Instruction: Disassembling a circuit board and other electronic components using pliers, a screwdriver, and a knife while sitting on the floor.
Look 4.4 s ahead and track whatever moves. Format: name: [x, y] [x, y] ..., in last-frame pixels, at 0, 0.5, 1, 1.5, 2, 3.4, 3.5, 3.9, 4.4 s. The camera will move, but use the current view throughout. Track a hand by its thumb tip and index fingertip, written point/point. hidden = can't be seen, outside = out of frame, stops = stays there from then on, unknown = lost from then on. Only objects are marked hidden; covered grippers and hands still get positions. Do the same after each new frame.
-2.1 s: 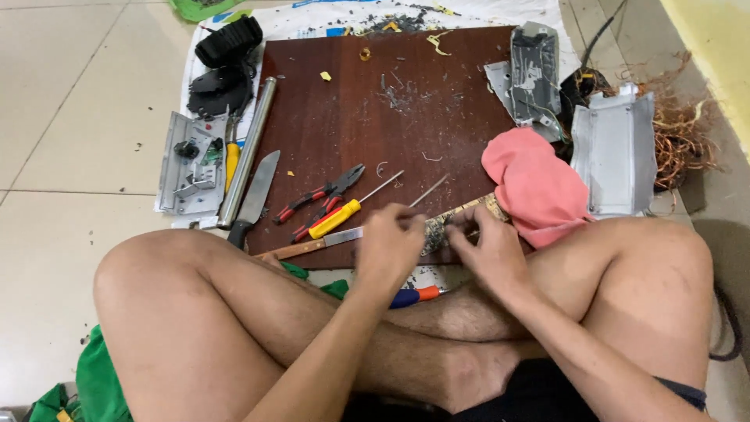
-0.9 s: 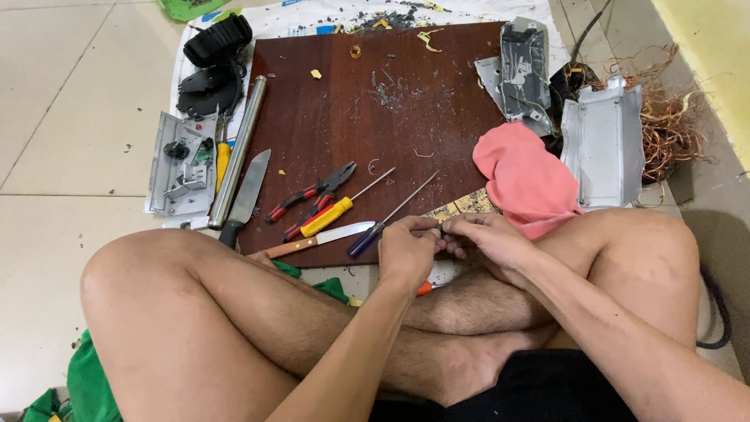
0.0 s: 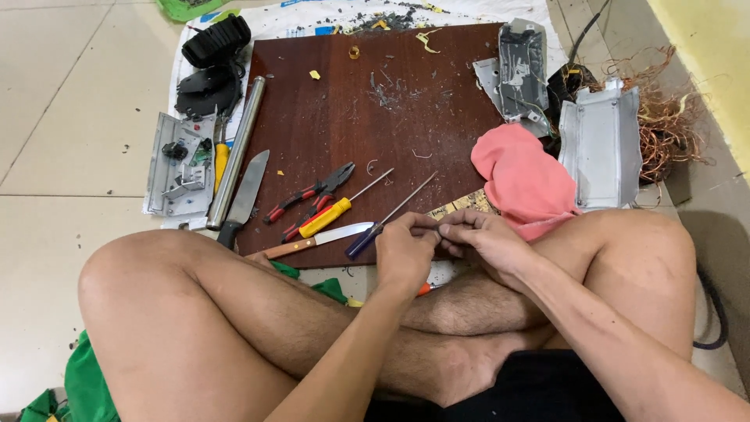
small wooden-handled knife: [312, 241] [312, 241] [312, 241] [312, 241] [312, 241] [457, 216] [458, 216] [457, 216] [437, 245]
small dark electronic component: [438, 231] [448, 227] [449, 224] [445, 222] [451, 222] hidden hidden [465, 218] [459, 213]
left hand: [435, 237]/[436, 226] [438, 231]/[442, 230] [441, 233]/[440, 225] [436, 225]/[437, 221] [358, 223]/[352, 210] [456, 220]/[457, 231] [454, 220]/[455, 211] [457, 223]/[455, 208] [444, 206]/[457, 213]
right hand: [440, 230]/[439, 225] [448, 218]/[447, 229] [454, 212]/[452, 221] [449, 214]/[448, 220] [454, 219]/[451, 217] [465, 214]/[465, 207] stops

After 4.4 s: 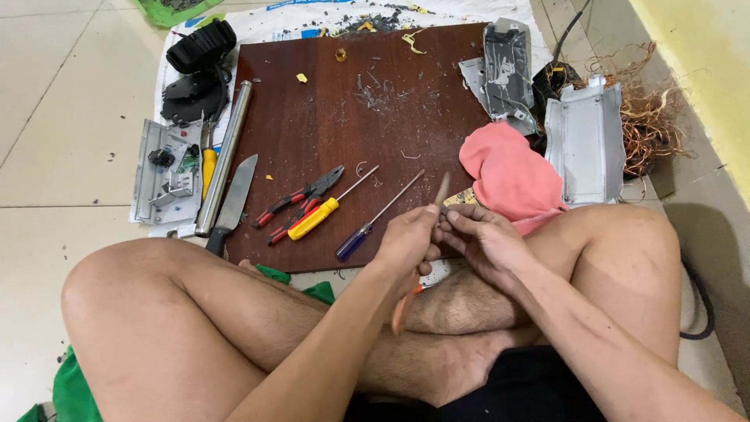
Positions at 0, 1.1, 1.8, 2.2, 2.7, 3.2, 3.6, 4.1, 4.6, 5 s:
small wooden-handled knife: [422, 249] [442, 220] [448, 217] [449, 217] [452, 214] [449, 215] [455, 217] [458, 214] [458, 208] [447, 215]
small dark electronic component: [445, 215] [451, 216] hidden hidden [463, 217] hidden hidden hidden hidden hidden
left hand: [430, 207]/[443, 214] [452, 228]/[446, 214] [458, 215]/[446, 215] [459, 218]/[449, 216] [454, 218]/[448, 211] [461, 216]/[459, 207] [466, 220]/[462, 207] [460, 215]/[458, 207] [460, 212]/[457, 203] [456, 219]/[454, 208]
right hand: [447, 213]/[448, 208] [447, 214]/[451, 207] [455, 211]/[454, 208] [458, 215]/[455, 210] [460, 213]/[457, 208] [465, 204]/[468, 201] [469, 209]/[482, 210] [463, 208]/[471, 209] [461, 209]/[466, 207] [457, 209]/[464, 208]

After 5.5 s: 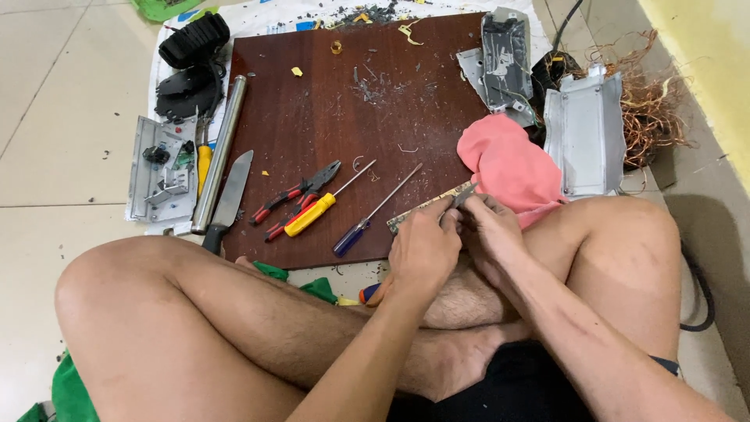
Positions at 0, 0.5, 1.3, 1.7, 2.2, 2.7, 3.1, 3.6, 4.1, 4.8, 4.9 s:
small wooden-handled knife: [448, 210] [440, 199] [445, 210] [441, 215] [434, 248] [445, 207] [446, 207] [445, 202] [417, 225] [439, 212] [438, 212]
left hand: [451, 214]/[450, 202] [441, 209]/[439, 197] [446, 220]/[446, 204] [455, 216]/[452, 197] [431, 201]/[447, 200] [444, 210]/[448, 198] [444, 214]/[443, 201] [446, 206]/[446, 204] [420, 197]/[425, 196] [445, 214]/[447, 203] [442, 214]/[447, 203]

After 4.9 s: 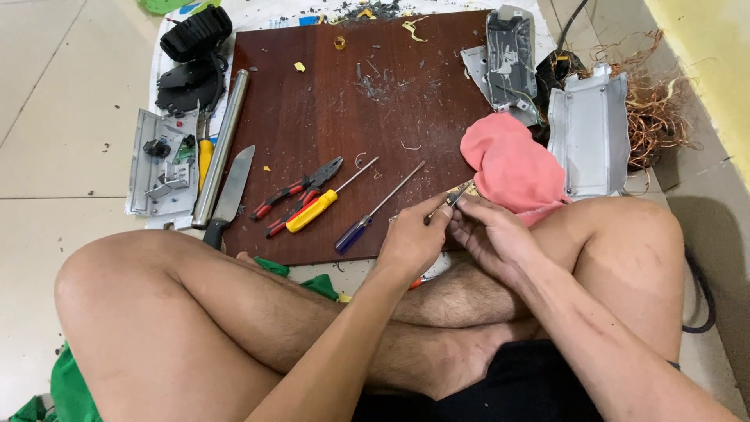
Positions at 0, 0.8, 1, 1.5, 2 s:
small wooden-handled knife: [441, 210] [448, 207] [453, 205] [454, 203] [458, 201]
left hand: [445, 212]/[450, 201] [457, 208]/[453, 194] [460, 206]/[461, 195] stops

